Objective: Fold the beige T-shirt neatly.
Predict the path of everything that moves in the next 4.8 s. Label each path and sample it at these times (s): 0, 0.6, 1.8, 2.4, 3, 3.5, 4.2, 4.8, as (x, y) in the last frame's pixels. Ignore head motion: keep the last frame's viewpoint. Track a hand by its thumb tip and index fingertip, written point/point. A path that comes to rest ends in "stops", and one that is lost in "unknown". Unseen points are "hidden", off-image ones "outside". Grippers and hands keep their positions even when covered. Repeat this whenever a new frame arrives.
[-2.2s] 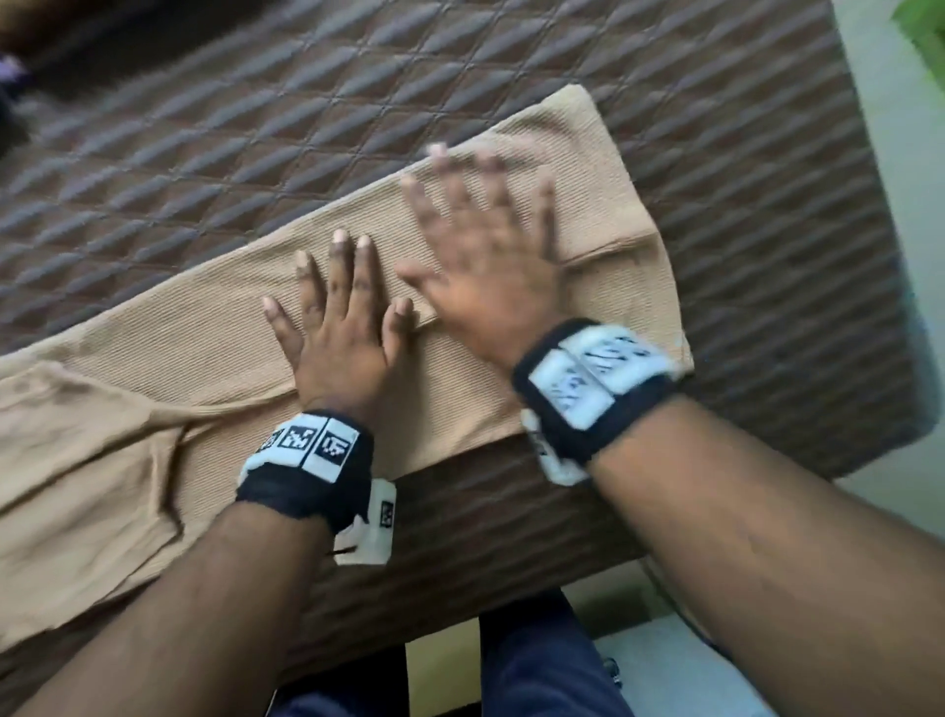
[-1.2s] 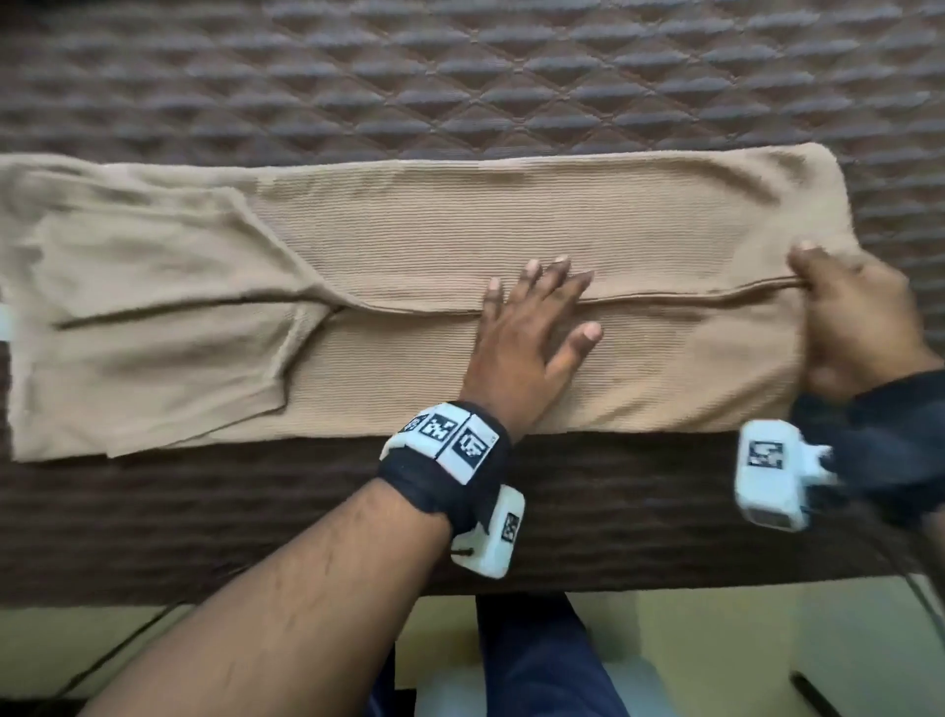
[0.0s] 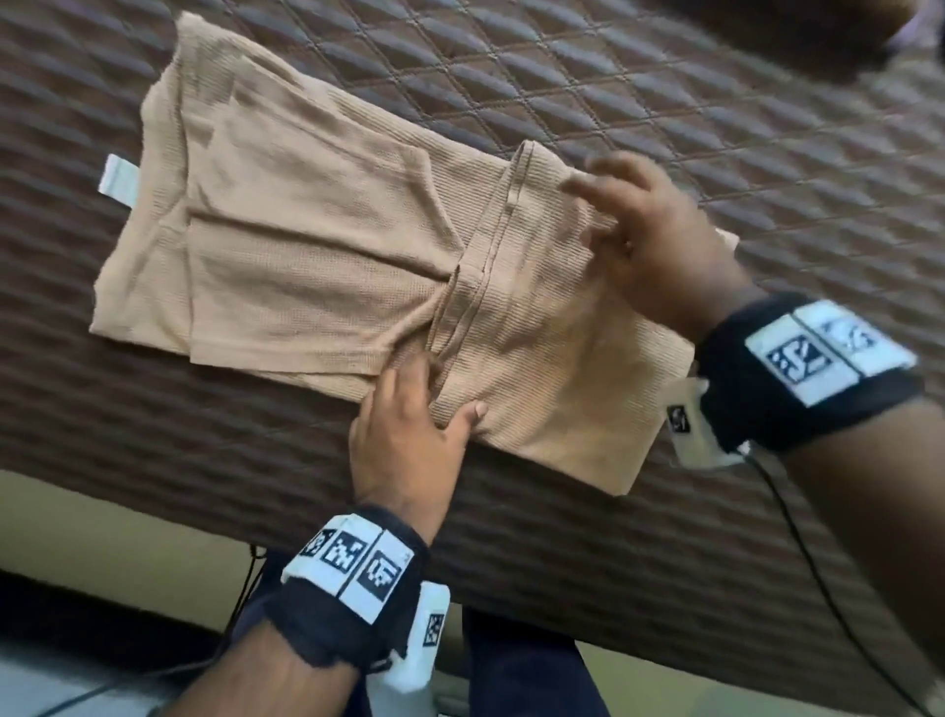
beige ribbed T-shirt: (413, 259) (382, 280) (418, 287) (294, 260) (241, 229) (276, 233) (276, 233) (226, 189)
left hand: (484, 405)/(435, 366) (434, 406)/(405, 379) (652, 486)/(645, 441) (332, 394)/(268, 321) (106, 311)/(81, 260) (251, 252)/(179, 224) (389, 360)/(304, 297) (77, 215)/(9, 199)
right hand: (589, 232)/(561, 182) (501, 144)/(498, 127) (683, 361)/(622, 296) (445, 43)/(474, 58) (170, 7)/(228, 21) (188, 204)/(165, 139) (398, 152)/(393, 69) (282, 117)/(306, 70)

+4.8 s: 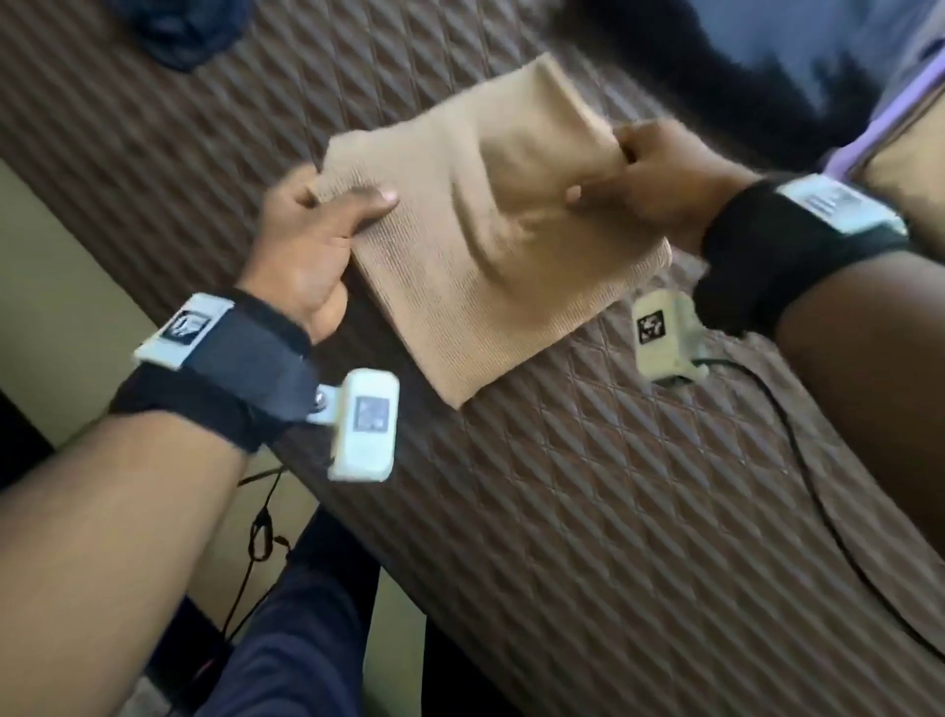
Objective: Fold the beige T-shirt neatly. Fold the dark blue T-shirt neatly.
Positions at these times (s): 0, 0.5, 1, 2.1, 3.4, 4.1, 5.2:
beige ribbed T-shirt: (487, 222) (592, 410) (583, 406) (593, 391) (596, 385) (592, 390) outside
left hand: (397, 196)/(374, 169) (471, 515)/(517, 496) (518, 302)/(509, 298) (480, 317)/(478, 314) (589, 445)/(555, 363) (532, 384)/(523, 368) (245, 43)/outside
right hand: (556, 198)/(577, 172) (734, 449)/(722, 406) (659, 313)/(677, 278) (707, 299)/(715, 306) (651, 395)/(694, 339) (665, 408)/(669, 400) (343, 22)/outside

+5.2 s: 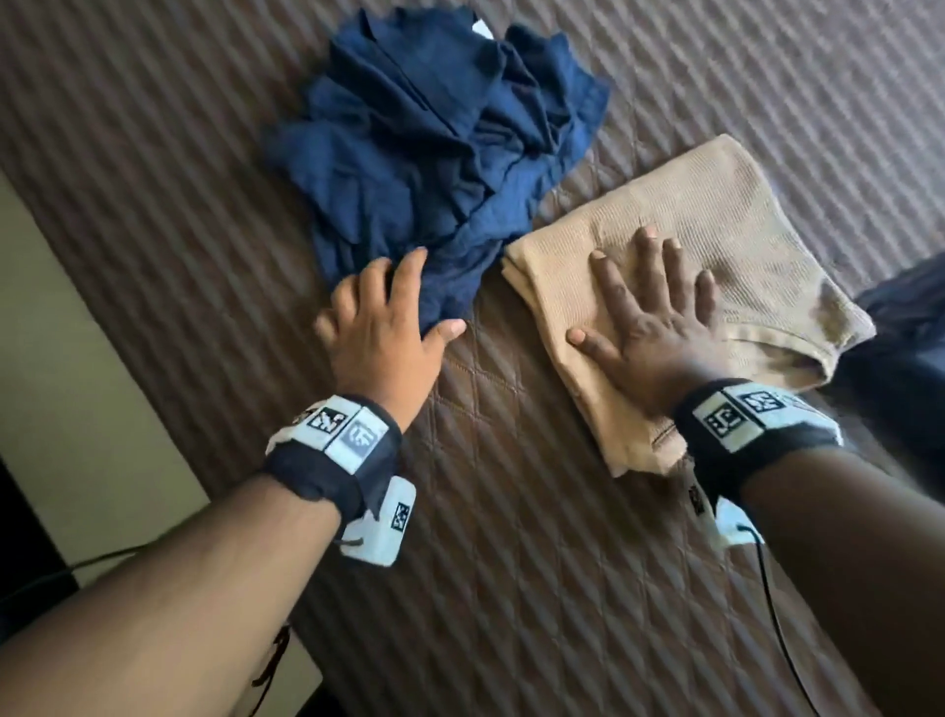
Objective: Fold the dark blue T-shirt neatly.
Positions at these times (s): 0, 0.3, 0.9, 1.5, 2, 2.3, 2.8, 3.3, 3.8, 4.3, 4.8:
beige ribbed T-shirt: (679, 296) (683, 355) stops
dark blue T-shirt: (436, 155) (463, 164) hidden hidden hidden hidden hidden hidden hidden hidden hidden
left hand: (451, 322)/(411, 259) (470, 194)/(457, 232) unknown
right hand: (572, 331)/(599, 252) (579, 355)/(624, 237) unknown

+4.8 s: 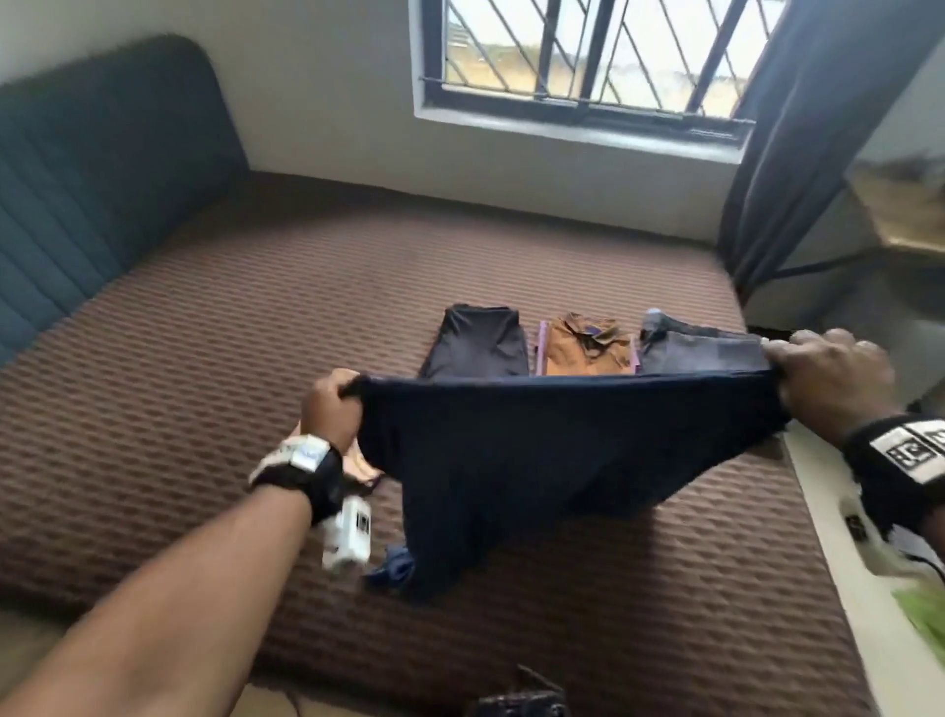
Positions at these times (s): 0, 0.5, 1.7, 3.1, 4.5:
dark blue T-shirt: (539, 451) (618, 390) (553, 628) (589, 564) (560, 555)
left hand: (360, 393)/(362, 400) (340, 320)/(353, 288) (392, 699)/(407, 678) (431, 371)/(443, 358) (546, 419)/(545, 411)
right hand: (796, 390)/(788, 375) (936, 393)/(942, 380) outside (817, 483)/(807, 471) (692, 454)/(693, 451)

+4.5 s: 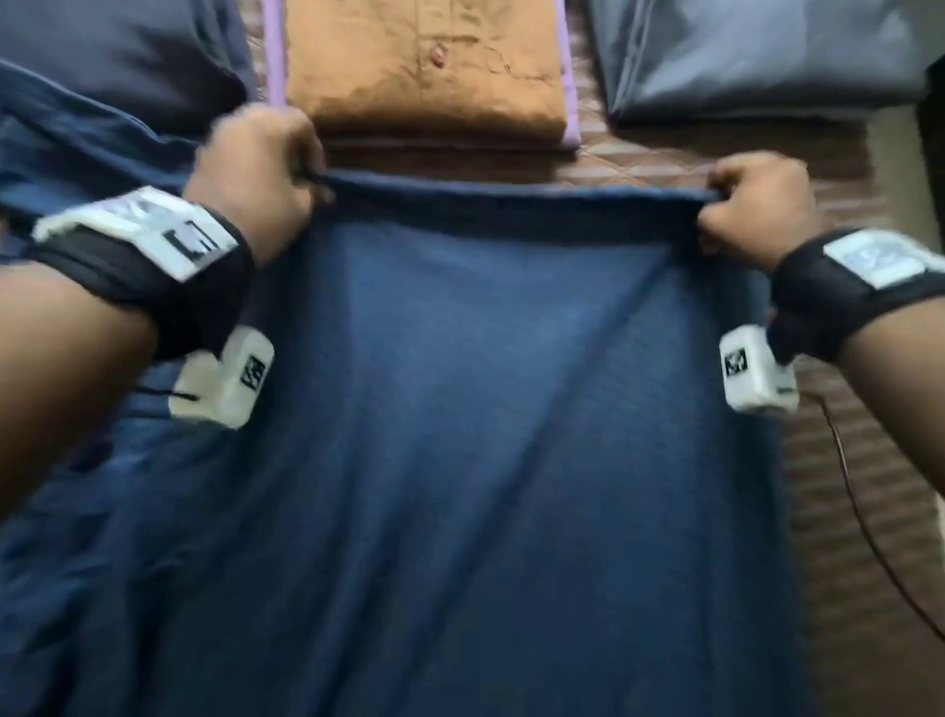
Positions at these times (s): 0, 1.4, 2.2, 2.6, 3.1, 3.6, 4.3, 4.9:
dark blue T-shirt: (443, 444) (451, 519) (400, 538) (400, 538) (414, 501) (379, 514) (384, 444) (450, 530)
left hand: (324, 190)/(316, 166) outside outside outside outside outside (2, 355)/outside (106, 569)/(73, 485)
right hand: (704, 211)/(699, 201) outside outside outside (24, 407)/(11, 406) outside (70, 178)/(44, 176) (200, 590)/(208, 507)

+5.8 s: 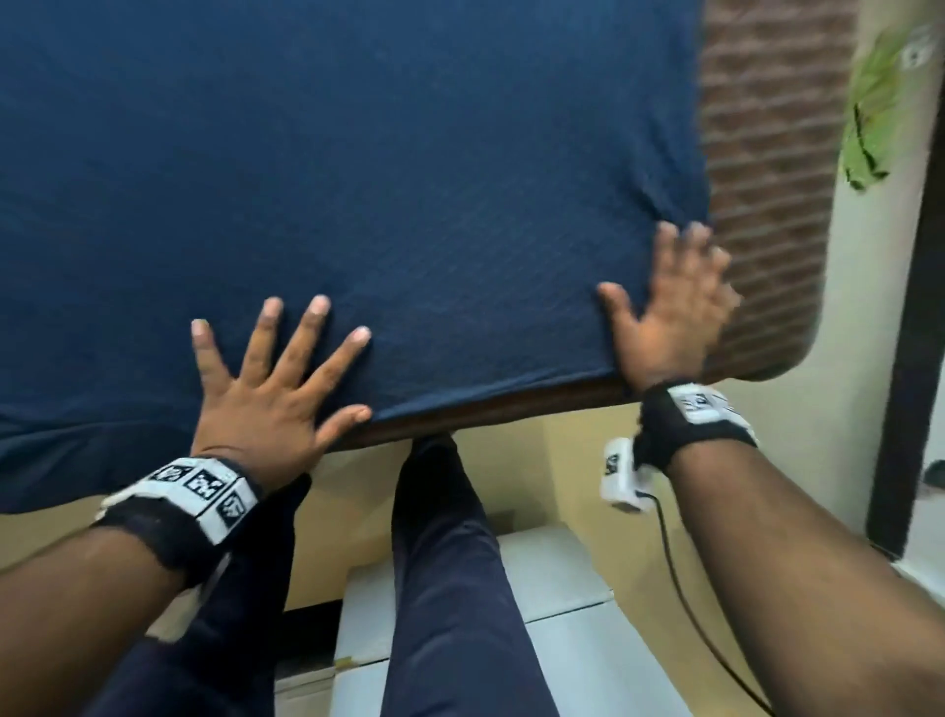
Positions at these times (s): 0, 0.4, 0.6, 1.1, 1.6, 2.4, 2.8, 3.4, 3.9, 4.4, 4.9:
dark blue T-shirt: (340, 192) (340, 192) (340, 192) (340, 192) (340, 192) (340, 192) (309, 171) (271, 29) (270, 29) (256, 61) (159, 28)
left hand: (361, 407)/(354, 327) (388, 423)/(362, 317) (386, 432)/(363, 319) (260, 319)/(165, 283) (176, 255)/(120, 164) (340, 464)/(319, 397) (272, 453)/(240, 425) (115, 169)/(130, 128) (91, 114)/(78, 55) outside outside
right hand: (596, 285)/(663, 231) (458, 345)/(473, 256) (613, 319)/(668, 245) (432, 306)/(446, 224) (282, 264)/(303, 165) (578, 390)/(569, 313) (670, 321)/(664, 311) (659, 81)/(655, 66) (602, 44)/(613, 22) (148, 351)/(161, 361) outside

